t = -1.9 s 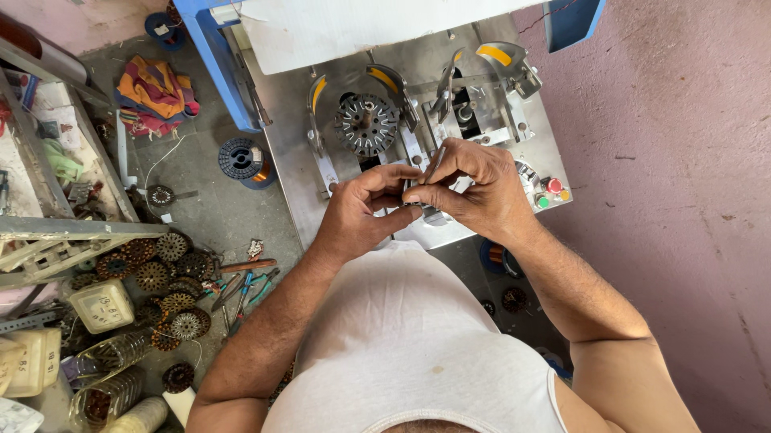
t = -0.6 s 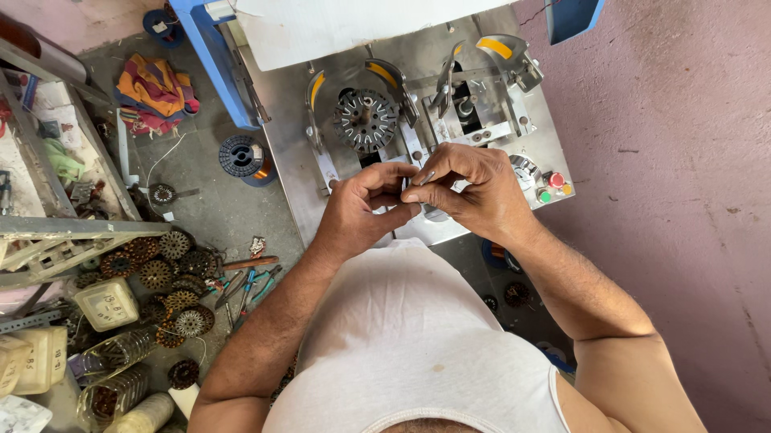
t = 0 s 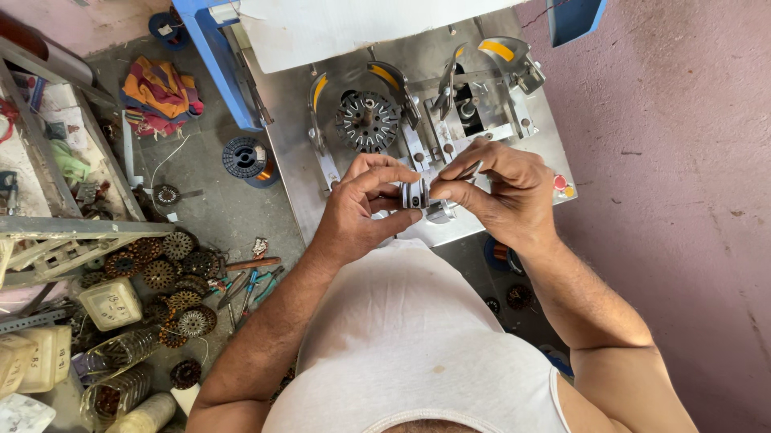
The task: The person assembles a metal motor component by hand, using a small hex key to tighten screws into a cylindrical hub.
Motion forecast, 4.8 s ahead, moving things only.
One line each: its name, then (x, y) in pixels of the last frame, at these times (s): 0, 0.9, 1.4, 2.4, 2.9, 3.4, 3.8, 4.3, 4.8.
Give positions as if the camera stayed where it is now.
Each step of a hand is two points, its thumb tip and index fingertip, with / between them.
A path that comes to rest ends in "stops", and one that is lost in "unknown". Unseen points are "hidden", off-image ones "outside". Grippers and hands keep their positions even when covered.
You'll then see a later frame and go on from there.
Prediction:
small metal clamp block: (414, 194) (411, 195) (409, 192) (410, 192) (408, 195) (407, 194) (406, 196) (404, 195) (399, 190)
thin dark hex key: (464, 173) (444, 192) (451, 179) (442, 179) (427, 185) (426, 198) (424, 198) (421, 200) (414, 199)
right hand: (439, 193)/(453, 182) (424, 205)/(440, 196) (427, 194)/(443, 185) (429, 199)/(433, 191) (442, 206)/(441, 183) (444, 204)/(437, 194) (447, 201)/(433, 191) (440, 209)/(429, 194) (426, 207)/(418, 186)

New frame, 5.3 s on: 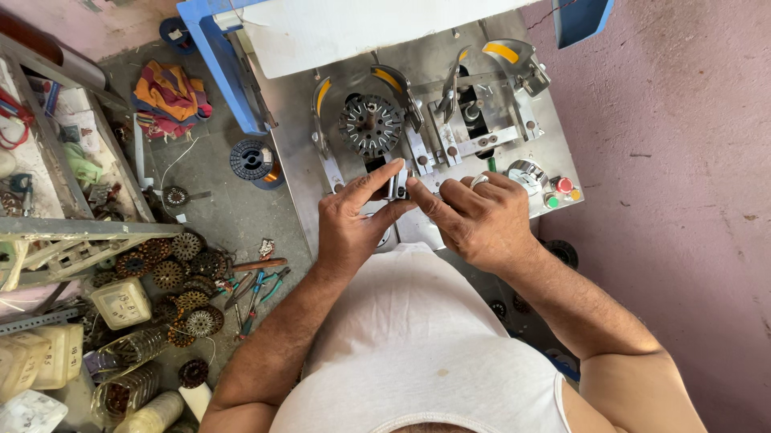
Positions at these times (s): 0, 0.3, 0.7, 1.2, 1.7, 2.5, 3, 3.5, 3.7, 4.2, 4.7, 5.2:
small metal clamp block: (398, 183) (396, 180) (392, 177) (392, 178) (388, 181) (365, 207) (355, 216) (402, 210) (408, 209) (416, 212) (446, 193) (448, 190)
round flanged metal hub: (441, 214) (441, 214) (441, 214) (441, 214) (441, 214) (441, 214) (441, 214) (481, 178) (492, 174) (525, 137) (626, 107) (680, 89)
thin dark hex key: hidden hidden hidden hidden hidden hidden (407, 201) (424, 216) stops
left hand: (413, 206)/(398, 164) (410, 205)/(390, 159) (407, 200)/(386, 158) (407, 198)/(387, 159) (405, 200)/(388, 164) (363, 222)/(347, 183) (346, 218)/(351, 200) (404, 224)/(397, 201) (410, 221)/(401, 200) (419, 201)/(415, 195) (439, 200)/(441, 186) (457, 201)/(444, 183)
right hand: (437, 200)/(407, 177) (439, 204)/(404, 176) (431, 206)/(402, 175) (430, 204)/(402, 174) (413, 195)/(402, 180) (413, 219)/(417, 218) (414, 209)/(416, 203) (470, 205)/(495, 197) (466, 208)/(490, 200) (488, 190)/(493, 181) (500, 189)/(511, 172) (496, 194)/(510, 176)

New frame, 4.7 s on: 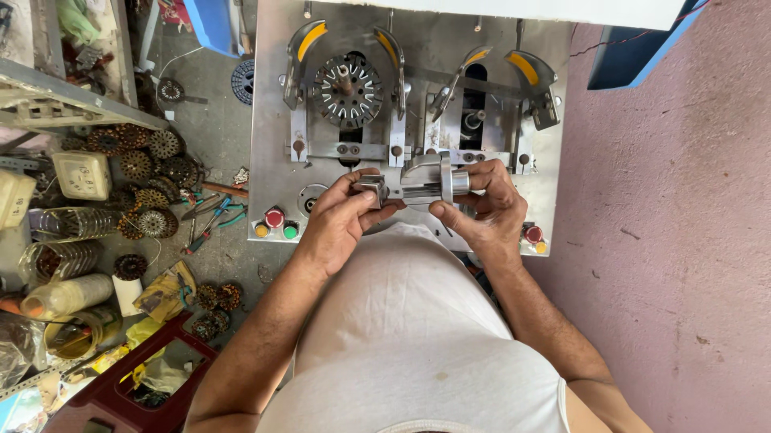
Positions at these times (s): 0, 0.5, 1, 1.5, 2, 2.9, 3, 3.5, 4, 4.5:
round flanged metal hub: (434, 179) (427, 179) (419, 187) (415, 184) (405, 185) (276, 144) (284, 149) (268, 151) (280, 167) (283, 171)
larger silver hex key: (437, 191) (437, 191) (437, 191) (437, 191) (437, 191) (437, 191) (437, 191) (437, 191) (422, 178) (413, 161)
left hand: (366, 192)/(377, 178) (385, 201)/(383, 175) (394, 206)/(391, 178) (394, 203)/(390, 175) (390, 201)/(387, 175) (250, 160)/(273, 118) (247, 168)/(274, 119) (214, 155)/(273, 128) (240, 176)/(277, 140) (239, 180)/(277, 139)
right hand: (433, 205)/(453, 190) (426, 208)/(450, 194) (420, 216)/(440, 195) (417, 213)/(432, 190) (413, 216)/(428, 182) (292, 166)/(292, 125) (343, 167)/(346, 154) (423, 192)/(427, 186) (427, 192)/(434, 188) (417, 175)/(423, 171)

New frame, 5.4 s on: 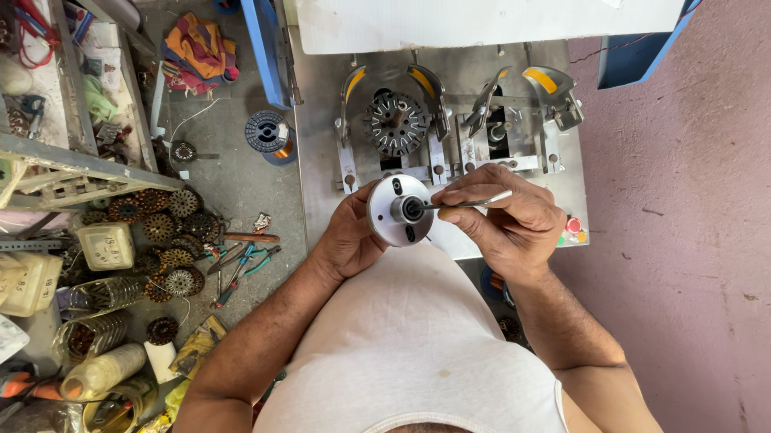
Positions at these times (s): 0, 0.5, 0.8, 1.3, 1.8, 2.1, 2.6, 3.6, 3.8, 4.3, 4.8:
larger silver hex key: (472, 203) (475, 196) (473, 195) (475, 200) (476, 194) (467, 200) (480, 182) (457, 173) (487, 184) (472, 196) (430, 210)
right hand: (444, 216)/(463, 215) (436, 210)/(447, 195) (434, 209)/(444, 199) (425, 208)/(448, 196) (426, 207)/(449, 195) (438, 213)/(442, 201) (428, 196)/(446, 192) (428, 193)/(445, 193) (450, 198)/(458, 184) (451, 206)/(455, 184) (452, 205)/(431, 196)

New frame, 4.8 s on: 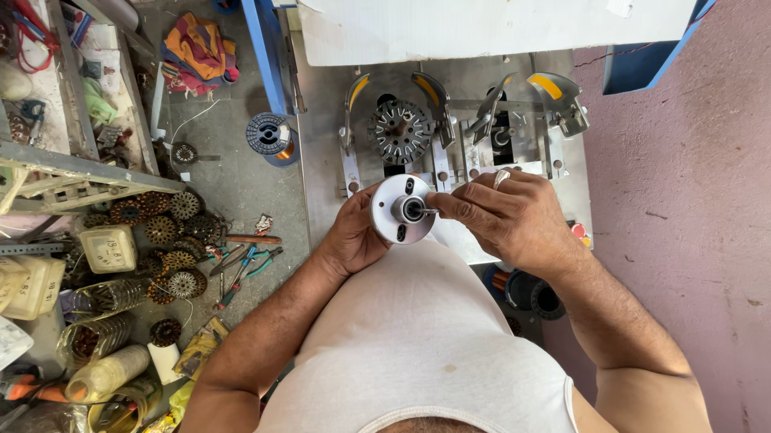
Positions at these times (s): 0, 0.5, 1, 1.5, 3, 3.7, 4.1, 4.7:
small metal clamp block: hidden hidden hidden hidden hidden (363, 237) (387, 243) (394, 247)
round flanged metal hub: (404, 208) (404, 214) (406, 221) (381, 191) (373, 221) (377, 227) (387, 233) (388, 240)
larger silver hex key: (430, 210) (431, 215) (440, 200) (413, 198) (447, 196) (464, 181) stops
left hand: (379, 200)/(411, 184) (387, 204)/(412, 185) (384, 199)/(411, 190) (353, 156)/(373, 165) (359, 185)/(369, 200) (361, 204)/(357, 214) (376, 224)/(374, 220) (383, 250)/(372, 238)
right hand: (452, 204)/(431, 195) (449, 206)/(422, 199) (450, 204)/(419, 202) (411, 210)/(413, 161) (444, 206)/(447, 206) (402, 247)/(397, 217) (402, 232)/(389, 223) (405, 259)/(389, 216)

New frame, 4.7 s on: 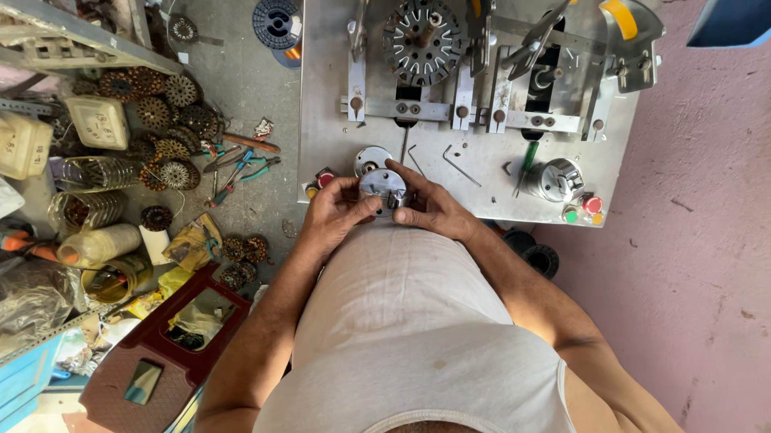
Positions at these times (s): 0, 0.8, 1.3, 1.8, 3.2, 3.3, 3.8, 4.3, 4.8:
small metal clamp block: (388, 200) (406, 179) (405, 178) (398, 173) (340, 184) (346, 189) (351, 185) hidden hidden
round flanged metal hub: (382, 191) (393, 171) (394, 166) (386, 167) (371, 195) (376, 201) (379, 196) (353, 187) (365, 173)
left hand: (374, 201)/(366, 183) (368, 167)/(374, 158) (372, 160)/(375, 153) (369, 158)/(371, 156) (365, 188)/(380, 176) (377, 200)/(388, 186) (385, 195)/(398, 173) (353, 173)/(362, 157) (354, 129)/(368, 135)
right hand: (396, 219)/(389, 163) (395, 198)/(396, 167) (393, 197)/(395, 164) (387, 191)/(389, 158) (441, 178)/(439, 171) (457, 173)/(460, 166) (445, 172)/(448, 168) (454, 171)/(457, 168) (456, 172)/(463, 173)

